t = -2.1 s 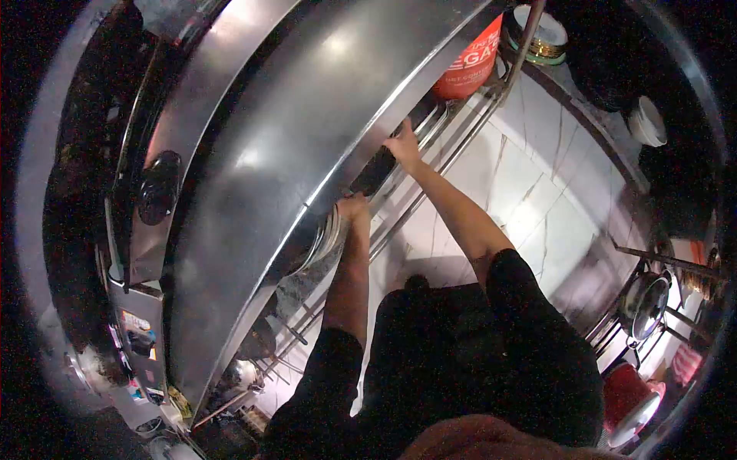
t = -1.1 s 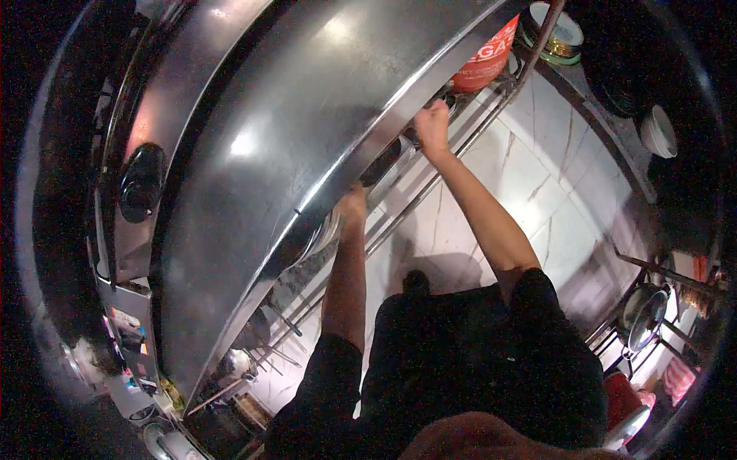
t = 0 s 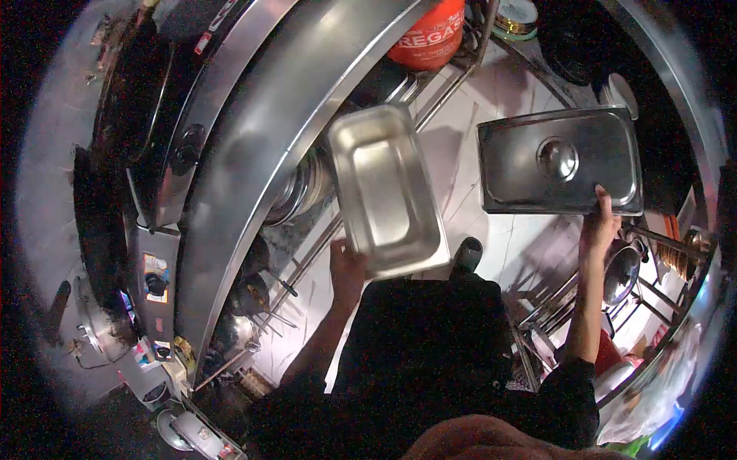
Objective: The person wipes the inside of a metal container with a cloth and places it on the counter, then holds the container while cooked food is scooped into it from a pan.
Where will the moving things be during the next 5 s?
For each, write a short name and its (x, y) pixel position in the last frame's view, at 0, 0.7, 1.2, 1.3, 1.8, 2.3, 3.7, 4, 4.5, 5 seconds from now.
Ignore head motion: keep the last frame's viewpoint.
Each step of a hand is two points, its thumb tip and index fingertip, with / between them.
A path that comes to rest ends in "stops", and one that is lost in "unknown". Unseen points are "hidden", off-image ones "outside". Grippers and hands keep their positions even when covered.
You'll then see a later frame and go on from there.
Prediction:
rectangular steel container: (387, 191) (379, 248) (361, 254) (364, 273) (345, 349) (268, 425) (183, 459) (180, 459) outside outside
rectangular steel lid: (558, 161) (392, 88) (392, 97) (392, 97) (392, 97) hidden hidden hidden hidden hidden
red cloth: hidden hidden hidden hidden (121, 390) (121, 390) (126, 388) (130, 429) (181, 447) (174, 455)
left hand: (364, 256)/(352, 244) (361, 310)/(350, 302) (352, 323)/(338, 315) (350, 339)/(335, 331) (328, 381)/(320, 373) (273, 440)/(278, 436) outside outside outside outside
right hand: (603, 191)/(595, 185) (358, 92)/(361, 89) (358, 118)/(378, 95) (379, 128)/(394, 106) (510, 254)/(506, 254) (345, 343)/(349, 338) (127, 393)/(119, 387) (134, 432)/(131, 430) (187, 455)/(187, 453) (178, 459)/(176, 458)

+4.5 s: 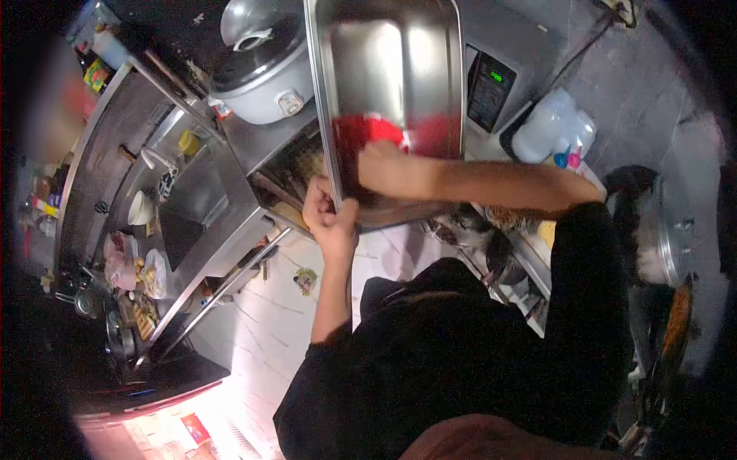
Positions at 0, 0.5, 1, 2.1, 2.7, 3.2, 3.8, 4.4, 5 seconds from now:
rectangular steel container: (389, 98) (362, 122) (355, 131) (332, 134) (271, 205) (295, 203) (288, 201) (331, 190) (371, 148)
red cloth: (378, 133) (366, 103) (376, 103) (399, 139) (372, 203) (329, 150) (343, 112) (358, 75) (366, 176)
left hand: (348, 200)/(336, 200) (328, 193)/(315, 199) (315, 217)/(306, 225) (199, 214)/(204, 197) (251, 242)/(199, 201) (272, 224)/(218, 193) (306, 217)/(253, 174) (301, 210)/(257, 162) (337, 197)/(295, 143)
right hand: (376, 170)/(377, 165) (360, 125)/(358, 113) (405, 123)/(405, 111) (416, 171)/(406, 160) (390, 223)/(378, 220) (331, 192)/(325, 186) (362, 216)/(355, 202) (364, 141)/(333, 113) (390, 204)/(376, 179)

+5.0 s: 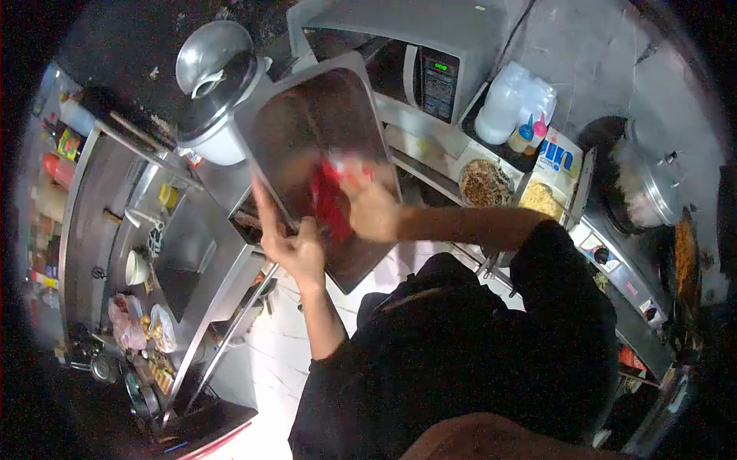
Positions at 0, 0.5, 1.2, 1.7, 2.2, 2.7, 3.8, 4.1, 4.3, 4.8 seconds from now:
rectangular steel container: (319, 167) (276, 217) (460, 207) (582, 350) (626, 353) (638, 328) (639, 322) stops
red cloth: (336, 193) (385, 109) (447, 17) stops
long-handled metal ladle: hidden hidden hidden hidden (693, 321) (693, 321) (693, 289) (697, 289) (695, 292) (686, 304)
left hand: (300, 219)/(249, 178) (257, 244)/(212, 222) (420, 231)/(381, 171) (581, 328)/(582, 308) (620, 334)/(613, 332) (623, 311)/(617, 311) (629, 303)/(624, 307) (632, 300)/(628, 306) (627, 299)/(623, 303) (626, 297)/(621, 301)
right hand: (359, 215)/(341, 195) outside (479, 287)/(487, 269) (593, 397)/(607, 390) (643, 367)/(645, 363) (697, 339)/(700, 335) (695, 305)/(696, 303) (697, 309)/(699, 309) (695, 312)/(697, 313) (686, 319)/(688, 321)

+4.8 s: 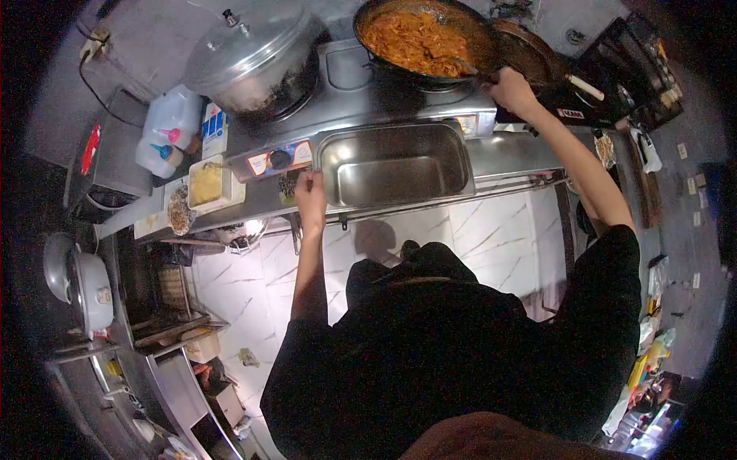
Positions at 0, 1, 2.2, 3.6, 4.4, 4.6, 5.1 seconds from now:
green patterned rag: (289, 187) (289, 187) (340, 94) (342, 66) (293, 192) stops
long-handled metal ladle: (472, 71) (488, 76) (444, 91) (444, 91) (444, 91) (444, 91) (471, 82)
left hand: (317, 172)/(320, 180) (320, 177)/(318, 178) (331, 91)/(343, 90) (336, 47)/(346, 54) (307, 182)/(302, 170) (327, 171)/(321, 158) (323, 173)/(320, 165)
right hand: (487, 86)/(502, 83) (501, 85)/(508, 81) (473, 169)/(477, 148) (471, 166)/(477, 147) (462, 153)/(472, 140) (461, 106)/(476, 104) (476, 90)/(470, 90)

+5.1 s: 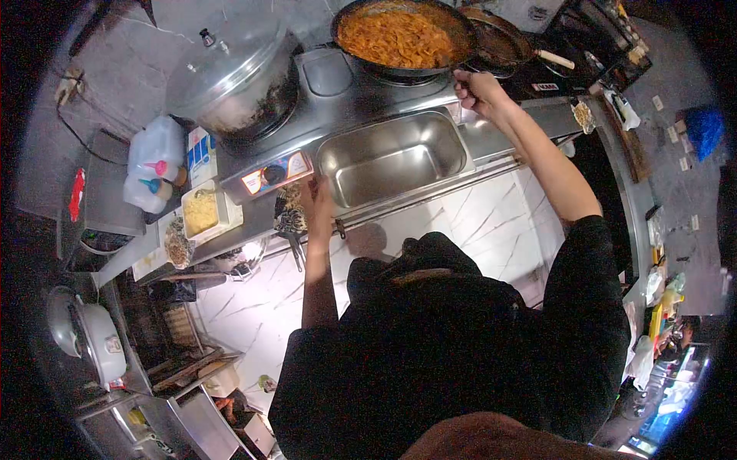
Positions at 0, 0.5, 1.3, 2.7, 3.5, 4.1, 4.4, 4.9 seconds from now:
rectangular steel container: (394, 160) (394, 160) (405, 156) (415, 154) (410, 158) (409, 155) (410, 154) (403, 155)
long-handled metal ladle: (453, 69) (463, 33) (514, 37) (469, 121) (459, 135) (481, 107) (502, 16) (473, 34)
left hand: (325, 177)/(321, 170) (326, 196)/(324, 191) (399, 189)/(375, 199) (411, 192)/(384, 199) (412, 193)/(385, 199) (409, 198)/(384, 199) (414, 192)/(388, 197) (405, 197)/(376, 201)
right hand: (459, 76)/(453, 76) (496, 55)/(497, 60) (549, 49)/(551, 55) (526, 112)/(507, 106) (513, 120)/(490, 115) (546, 93)/(531, 83) (549, 30)/(541, 21) (502, 36)/(503, 39)

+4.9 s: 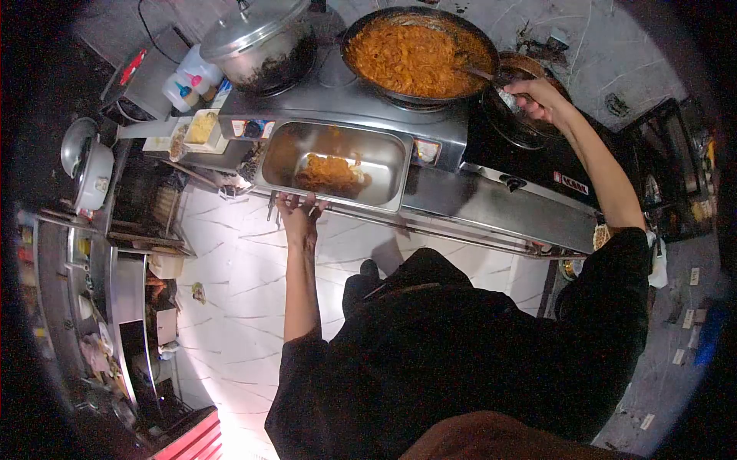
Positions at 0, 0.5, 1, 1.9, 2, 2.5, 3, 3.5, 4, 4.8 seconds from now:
long-handled metal ladle: (481, 75) (480, 78) (486, 74) (476, 75) (465, 82) (397, 175) (393, 179) (400, 163) (435, 92) (465, 79)
right hand: (510, 88)/(512, 92) (513, 101)/(515, 103) (523, 108)/(522, 104) (538, 123)/(539, 109) (535, 134)/(533, 116) (461, 196)/(445, 175) (458, 193)/(432, 172) (466, 182)/(438, 157) (542, 138)/(534, 110) (499, 94)/(503, 99)

